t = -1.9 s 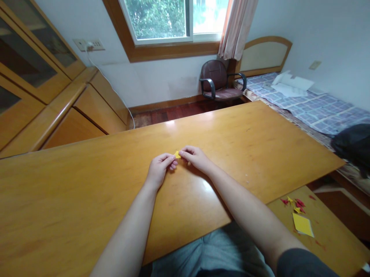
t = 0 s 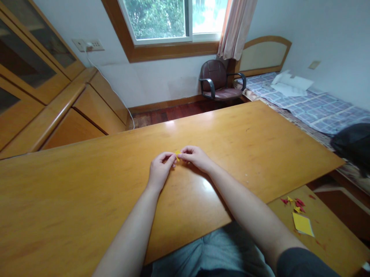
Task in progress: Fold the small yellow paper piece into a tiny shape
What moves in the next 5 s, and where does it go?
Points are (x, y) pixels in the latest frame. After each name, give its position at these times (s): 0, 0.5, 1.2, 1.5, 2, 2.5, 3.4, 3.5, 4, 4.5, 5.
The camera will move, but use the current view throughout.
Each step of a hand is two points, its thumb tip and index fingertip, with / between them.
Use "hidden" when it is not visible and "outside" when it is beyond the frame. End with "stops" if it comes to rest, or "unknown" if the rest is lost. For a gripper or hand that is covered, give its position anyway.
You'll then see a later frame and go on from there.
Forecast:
right hand: (177, 156)/(181, 157) (176, 157)/(179, 158) (177, 155)/(181, 158) (177, 156)/(181, 158) (177, 155)/(181, 158) (176, 157)/(179, 159) (177, 157)/(178, 157) (177, 157)/(178, 157) (180, 153)/(182, 148) (180, 153)/(182, 150) (180, 153)/(182, 151)

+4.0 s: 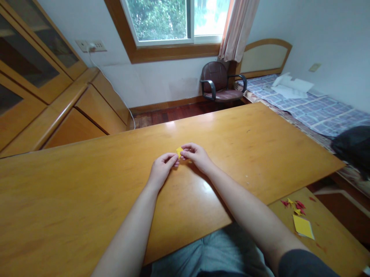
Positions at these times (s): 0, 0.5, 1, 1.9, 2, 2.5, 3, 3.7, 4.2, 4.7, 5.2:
left hand: (179, 156)/(179, 158) (178, 157)/(179, 158) (181, 158)/(182, 159) (173, 154)/(173, 155) (175, 154)/(175, 155) (174, 155)/(175, 158) (172, 153)/(173, 158) (181, 159)/(180, 162) (175, 154)/(177, 154) (177, 155)/(177, 154) (179, 157)/(178, 157)
right hand: (181, 153)/(182, 149) (181, 154)/(183, 150) (181, 153)/(183, 152) (178, 156)/(181, 155) (178, 156)/(181, 155) (178, 155)/(180, 158) (179, 155)/(179, 155) (181, 153)/(182, 149) (182, 152)/(182, 148) (179, 156)/(180, 149) (179, 154)/(181, 154)

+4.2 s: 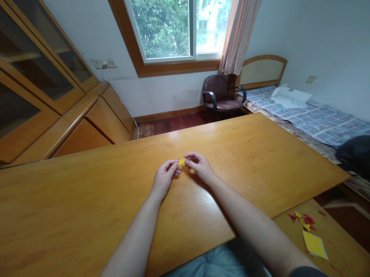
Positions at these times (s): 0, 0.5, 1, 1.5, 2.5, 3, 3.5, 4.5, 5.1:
right hand: (185, 162)/(185, 158) (183, 166)/(183, 159) (182, 164)/(184, 164) (183, 164)/(183, 161) (184, 165)/(183, 164) (182, 164)/(183, 165) (183, 166)/(181, 167) (186, 163)/(185, 165) (183, 166)/(182, 167)

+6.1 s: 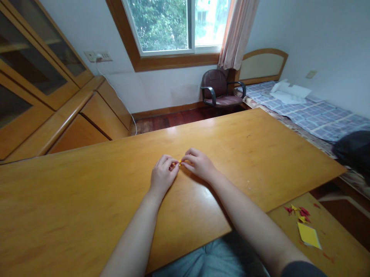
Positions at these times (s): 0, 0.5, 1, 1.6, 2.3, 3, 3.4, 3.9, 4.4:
right hand: (183, 163)/(182, 163) (185, 162)/(183, 162) (189, 156)/(189, 158) (185, 162)/(186, 163) (184, 164)/(185, 161) (183, 162)/(183, 160) (182, 162)/(182, 163) stops

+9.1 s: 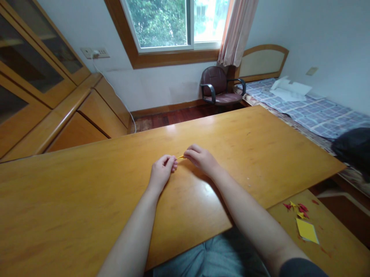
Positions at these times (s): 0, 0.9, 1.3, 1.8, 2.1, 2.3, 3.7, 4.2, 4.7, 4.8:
left hand: (174, 157)/(176, 162) (178, 159)/(179, 162) (182, 161)/(182, 166) (181, 161)/(182, 166) (177, 158)/(180, 164) (177, 158)/(180, 162) (181, 162)/(182, 160) (179, 162)/(179, 160) stops

